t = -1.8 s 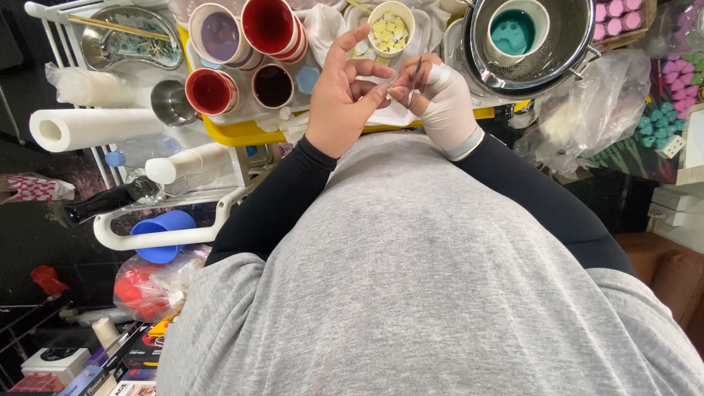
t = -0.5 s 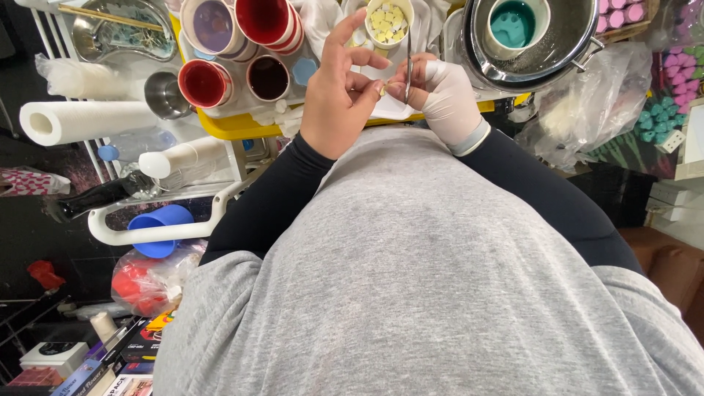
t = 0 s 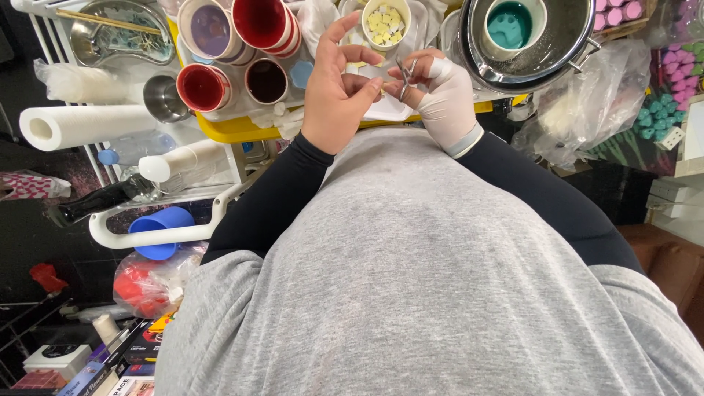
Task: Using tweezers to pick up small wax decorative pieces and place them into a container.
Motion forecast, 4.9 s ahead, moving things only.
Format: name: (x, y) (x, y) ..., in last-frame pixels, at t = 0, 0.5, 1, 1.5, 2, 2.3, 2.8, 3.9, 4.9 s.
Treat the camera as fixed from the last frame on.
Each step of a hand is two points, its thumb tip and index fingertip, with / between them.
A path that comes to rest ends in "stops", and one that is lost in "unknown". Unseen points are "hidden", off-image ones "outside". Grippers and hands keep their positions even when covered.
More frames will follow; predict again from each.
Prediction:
small metal scissors: (406, 77) (423, 65) (428, 71) (420, 73) (422, 75) (422, 75) (415, 80) (418, 81) (434, 79)
small pale yellow wax piece: (381, 91) (378, 71) (398, 43) (396, 71) (395, 69) (396, 69) (395, 76) (393, 83) hidden
left hand: (377, 82)/(353, 16) (369, 68)/(346, 12) (390, 42)/outside (385, 70)/(365, 32) (387, 69)/(364, 28) (387, 68)/(364, 32) (387, 78)/(363, 35) (371, 75)/(372, 51) (380, 21)/(384, 13)
right hand: (392, 91)/(402, 85) (405, 73)/(400, 73) (411, 82)/(414, 71) (403, 82)/(408, 72) (403, 80)/(405, 72) (401, 78)/(404, 72) (399, 88)/(402, 81) (393, 88)/(396, 86) (406, 101)/(403, 102)

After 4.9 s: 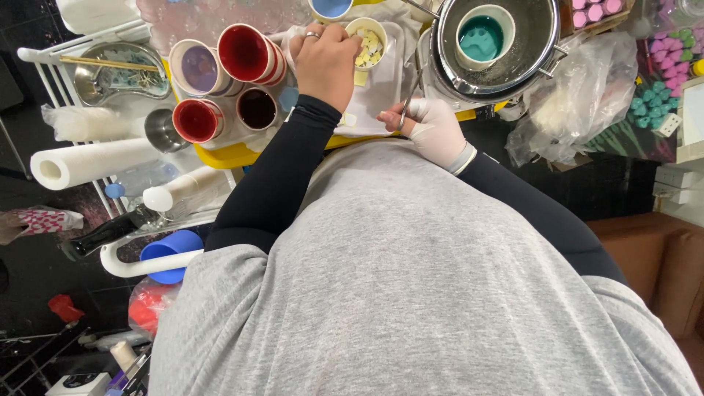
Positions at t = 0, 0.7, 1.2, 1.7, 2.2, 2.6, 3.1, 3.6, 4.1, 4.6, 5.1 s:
small metal scissors: (410, 97) (399, 101) (402, 99) (405, 89) (399, 92) (407, 84) (392, 98) stops
thin pale wax square: hidden hidden (356, 76) (363, 92) (378, 107) (366, 88) (371, 61) (382, 65) stops
left hand: (356, 49)/(358, 42) (350, 92)/(343, 78) (355, 79)/(346, 79) (363, 99)/(351, 75) (372, 102)/(370, 101) (361, 89)/(366, 97) (363, 66)/(369, 64) (376, 72)/(377, 70) stops
right hand: (386, 118)/(384, 120) (381, 119)/(379, 120) (386, 116)/(384, 118) (385, 113)/(387, 118) (384, 107)/(384, 110) (388, 107)/(388, 110) (382, 131)/(391, 133) (381, 134)/(388, 134) (380, 135)/(388, 135) (379, 133)/(389, 135) (385, 128)/(383, 132)

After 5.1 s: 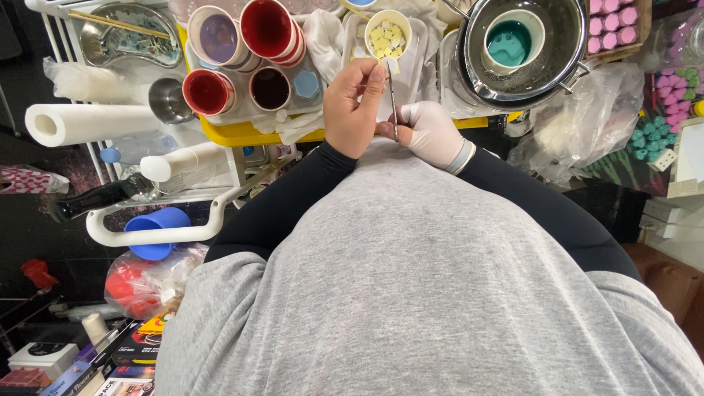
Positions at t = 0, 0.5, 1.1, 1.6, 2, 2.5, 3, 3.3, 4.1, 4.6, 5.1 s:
small metal scissors: (393, 102) (394, 103) (385, 118) (382, 119) (405, 94) (415, 91) (403, 99) (406, 98) (392, 94) (393, 94) (395, 84)
thin pale wax square: (391, 66) (391, 71) (375, 90) (368, 64) (384, 104) (392, 109) (385, 119) (359, 87) (390, 59) (392, 59) (390, 51)
left hand: (381, 73)/(383, 73) (384, 77)/(384, 78) (376, 86)/(371, 55) (362, 70)/(359, 48) (377, 103)/(377, 80) (373, 114)/(380, 113) (381, 119)/(382, 122) (353, 81)/(355, 86) (382, 58)/(383, 65) (383, 60)/(385, 67) (386, 45)/(380, 53)
right hand: (385, 130)/(384, 133) (386, 131)/(390, 138) (377, 143)/(389, 151) (379, 147)/(394, 159) (387, 111)/(389, 119) (396, 108)/(396, 115) (390, 120)/(390, 125) (391, 114)/(393, 128) (381, 117)/(394, 136) (381, 114)/(395, 136) (383, 97)/(402, 119)

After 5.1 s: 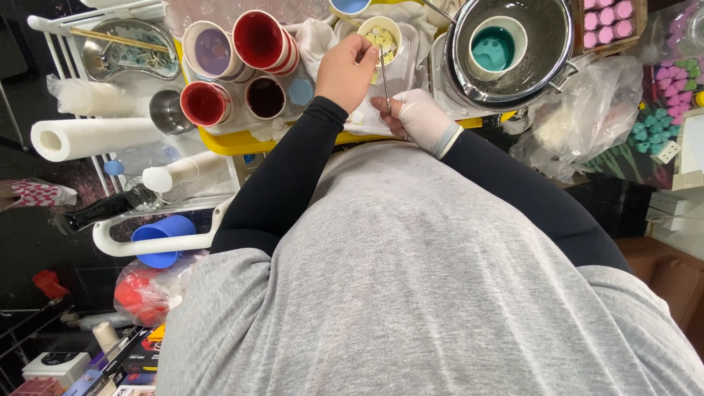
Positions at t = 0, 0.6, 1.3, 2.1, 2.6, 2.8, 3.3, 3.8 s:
small metal scissors: (385, 86) (396, 87) (397, 89) (398, 88) (385, 101) stops
thin pale wax square: (380, 53) (380, 37) (376, 68) (370, 105) (367, 62) (375, 59) (383, 65) (386, 66)
left hand: (375, 48)/(370, 56) (372, 33)/(372, 39) (358, 85)/(352, 48) (366, 99)/(365, 102) (357, 54)/(359, 65) (366, 54)/(367, 62) (374, 60)/(374, 68) (377, 62)/(375, 69)
right hand: (374, 99)/(394, 120) (386, 104)/(394, 126) (381, 107)/(386, 126) (378, 104)/(378, 107) (375, 130)/(382, 138) stops

